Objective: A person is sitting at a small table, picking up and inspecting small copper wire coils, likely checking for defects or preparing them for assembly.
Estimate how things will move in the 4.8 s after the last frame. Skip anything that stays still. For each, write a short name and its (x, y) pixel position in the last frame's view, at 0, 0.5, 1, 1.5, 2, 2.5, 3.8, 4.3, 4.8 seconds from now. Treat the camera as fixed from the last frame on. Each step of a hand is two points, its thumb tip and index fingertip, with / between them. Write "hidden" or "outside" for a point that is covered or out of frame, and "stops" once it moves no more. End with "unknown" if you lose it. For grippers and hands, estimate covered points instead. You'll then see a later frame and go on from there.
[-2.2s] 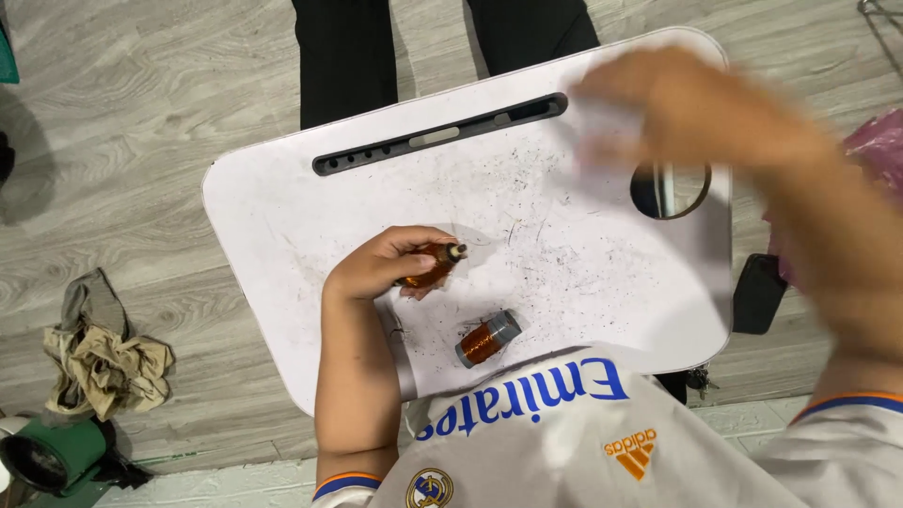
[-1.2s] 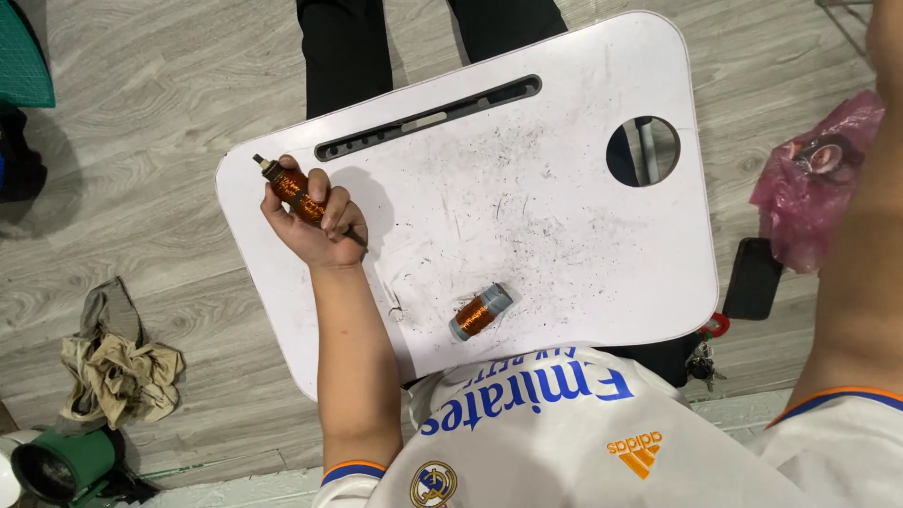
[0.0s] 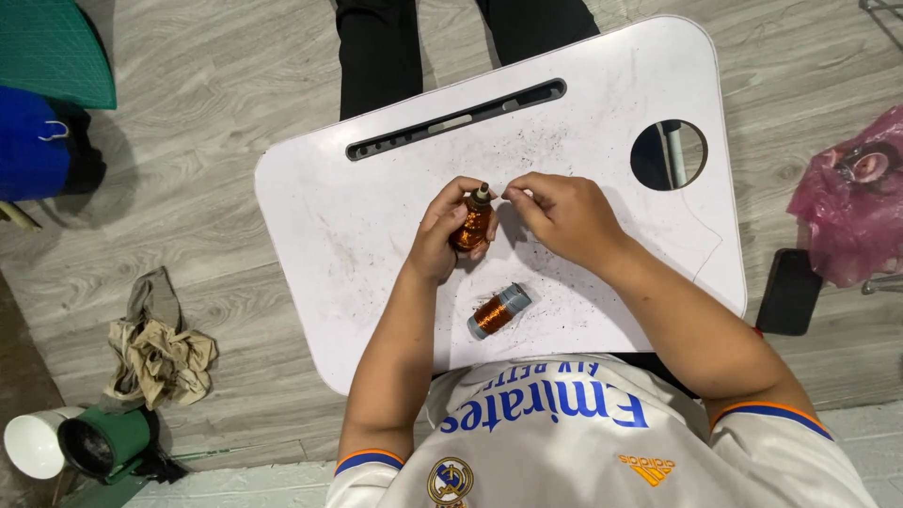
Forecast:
copper-wound rotor with metal shaft: (471, 223) (472, 209) (494, 203) (509, 222) (489, 189) (499, 202) (498, 209) (498, 206) (490, 182)
left hand: (466, 209)/(493, 193) (472, 198)/(483, 187) (511, 207)/(508, 187) (527, 239)/(521, 204) (513, 197)/(509, 164) (515, 229)/(515, 183) (525, 230)/(515, 192) (523, 219)/(518, 181) (507, 199)/(506, 162)
right hand: (512, 194)/(505, 195) (506, 217)/(507, 217) (530, 225)/(532, 228) (534, 193)/(528, 197) (526, 197)/(530, 202) (520, 218)/(527, 220) (518, 189)/(514, 199) (520, 181)/(518, 181) (520, 192)/(520, 192)

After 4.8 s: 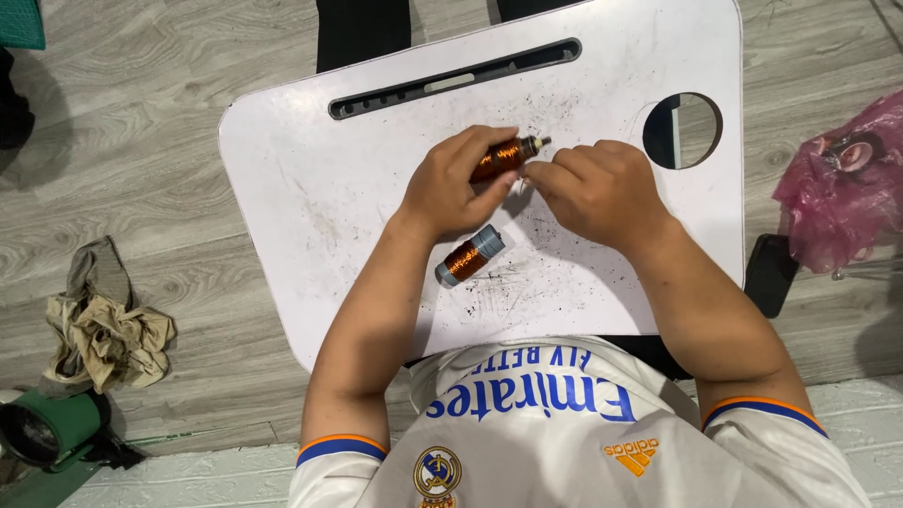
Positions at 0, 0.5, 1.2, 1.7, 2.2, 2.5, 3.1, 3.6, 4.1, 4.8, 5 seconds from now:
copper-wound rotor with metal shaft: (499, 158) (518, 190) (512, 169) (523, 193) (499, 158) (511, 166) (524, 195) (520, 174) (524, 193) (523, 177) (525, 200)
left hand: (518, 177)/(518, 137) (534, 207)/(543, 150) (524, 186)/(533, 142) (537, 210)/(547, 151) (527, 174)/(518, 122) (529, 217)/(527, 135) (543, 219)/(549, 165) (534, 207)/(536, 144) (544, 221)/(549, 160) (538, 201)/(540, 152) (541, 216)/(552, 158)
right hand: (533, 170)/(532, 170) (533, 154)/(533, 155) (532, 175)/(541, 182) (534, 152)/(532, 157) (533, 174)/(534, 179) (533, 185)/(537, 191) (541, 158)/(541, 156) (534, 188)/(541, 192) (541, 166)/(536, 163) (544, 182)/(543, 184) (540, 172)/(546, 173)

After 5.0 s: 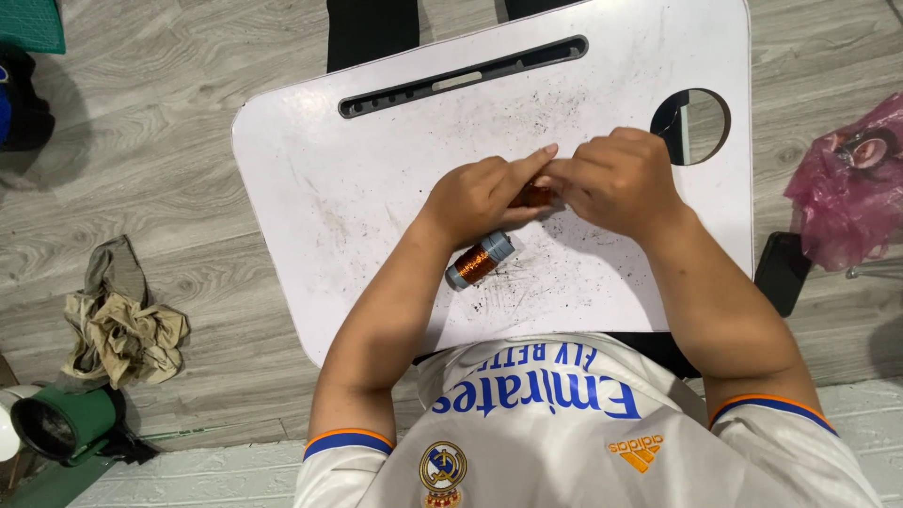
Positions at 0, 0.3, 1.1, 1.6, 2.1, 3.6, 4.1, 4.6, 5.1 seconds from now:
copper-wound rotor with metal shaft: (529, 196) (533, 196) (531, 195) (498, 154) (531, 182) (530, 190) (488, 163) (526, 170) (530, 201)
left hand: (545, 213)/(556, 154) (552, 225)/(557, 166) (549, 220)/(556, 160) (531, 172)/(521, 118) (541, 202)/(548, 152) (546, 205)/(545, 139) (508, 173)/(508, 134) (538, 184)/(543, 143) (556, 214)/(562, 165)
right hand: (544, 169)/(550, 169) (547, 158)/(544, 153) (547, 154)/(551, 152) (528, 190)/(525, 192) (548, 158)/(555, 161) (533, 162)/(540, 163) (537, 160)/(539, 157) (538, 170)/(540, 173) (544, 155)/(538, 154)

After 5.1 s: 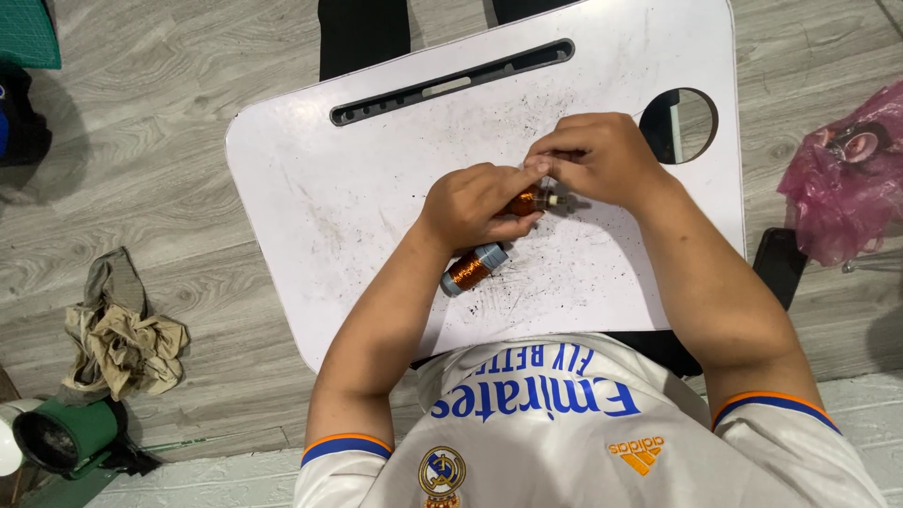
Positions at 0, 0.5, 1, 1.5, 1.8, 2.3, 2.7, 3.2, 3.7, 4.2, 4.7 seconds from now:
copper-wound rotor with metal shaft: (521, 203) (401, 128) (474, 136) (476, 159) (490, 145) (514, 187) (504, 178) (513, 167) (526, 198) (512, 165) (522, 193)
left hand: (547, 216)/(550, 167) (385, 110)/(392, 93) (496, 139)/(489, 109) (496, 166)/(494, 130) (508, 146)/(503, 110) (529, 203)/(533, 140) (527, 191)/(528, 145) (527, 191)/(531, 134) (544, 213)/(552, 158) (529, 178)/(532, 138) (533, 208)/(540, 145)
right hand: (533, 157)/(528, 157) (529, 167)/(544, 176) (528, 175)/(547, 114) (522, 166)/(515, 158) (523, 169)/(520, 163) (529, 167)/(529, 167) (537, 162)/(529, 164) (529, 172)/(534, 178) (535, 155)/(535, 155) (531, 171)/(543, 178) (527, 161)/(539, 165)

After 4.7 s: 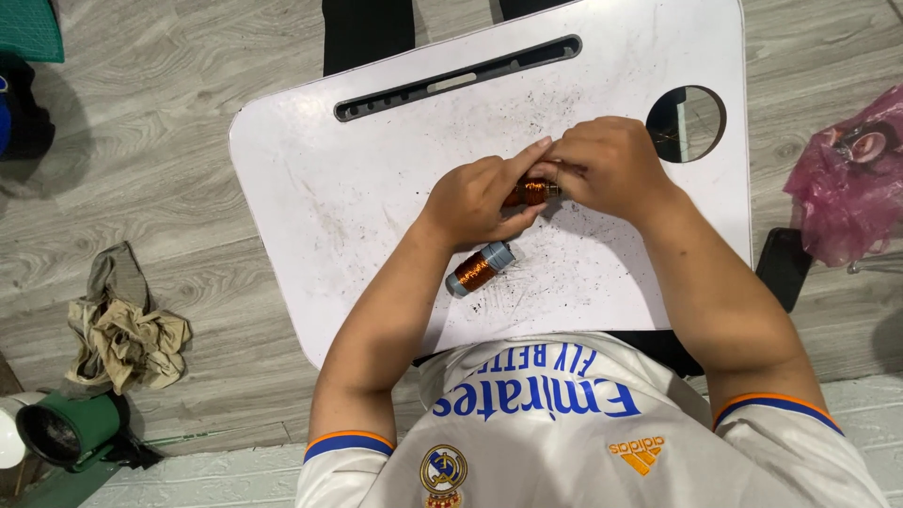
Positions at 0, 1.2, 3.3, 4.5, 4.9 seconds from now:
copper-wound rotor with metal shaft: (526, 192) (379, 128) (384, 135) (514, 176) (525, 200)
left hand: (537, 207)/(546, 144) (343, 114)/(357, 87) (353, 122)/(366, 91) (533, 191)/(541, 146) (538, 216)/(544, 152)
right hand: (532, 160)/(544, 164) (708, 97)/(723, 91) (779, 174)/(771, 127) (536, 161)/(541, 169) (535, 166)/(529, 161)

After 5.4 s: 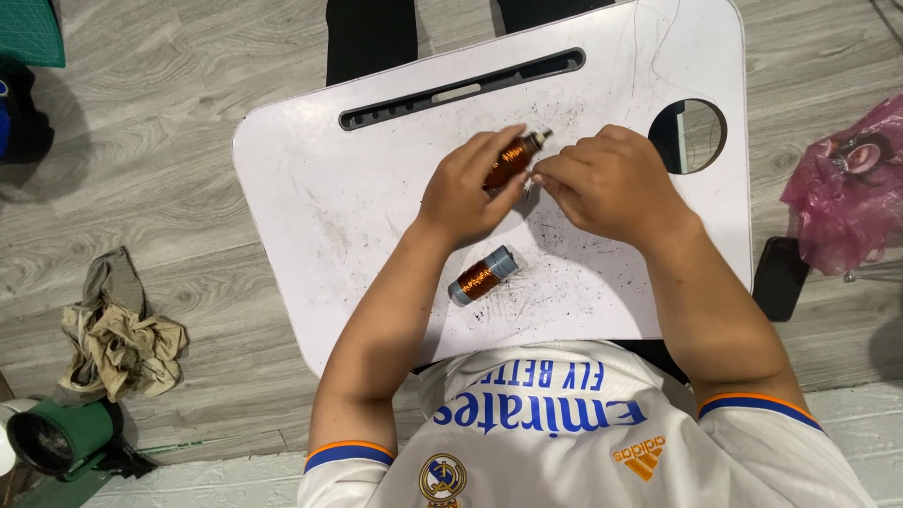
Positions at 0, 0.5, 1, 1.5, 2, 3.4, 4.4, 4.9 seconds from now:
copper-wound rotor with metal shaft: (508, 161) (528, 203) (463, 162) (513, 172) (530, 210) (505, 160) (403, 139) (400, 136)
left hand: (524, 178)/(522, 127) (542, 218)/(541, 155) (478, 165)/(484, 126) (523, 182)/(535, 143) (543, 227)/(547, 160) (523, 167)/(521, 138) (381, 120)/(395, 104) (376, 119)/(391, 102)
right hand: (539, 174)/(544, 174) (528, 175)/(533, 176) (513, 180)/(524, 183) (521, 198)/(539, 202) (541, 170)/(539, 176) (610, 146)/(642, 146) (750, 59)/(764, 30) (707, 138)/(720, 97)

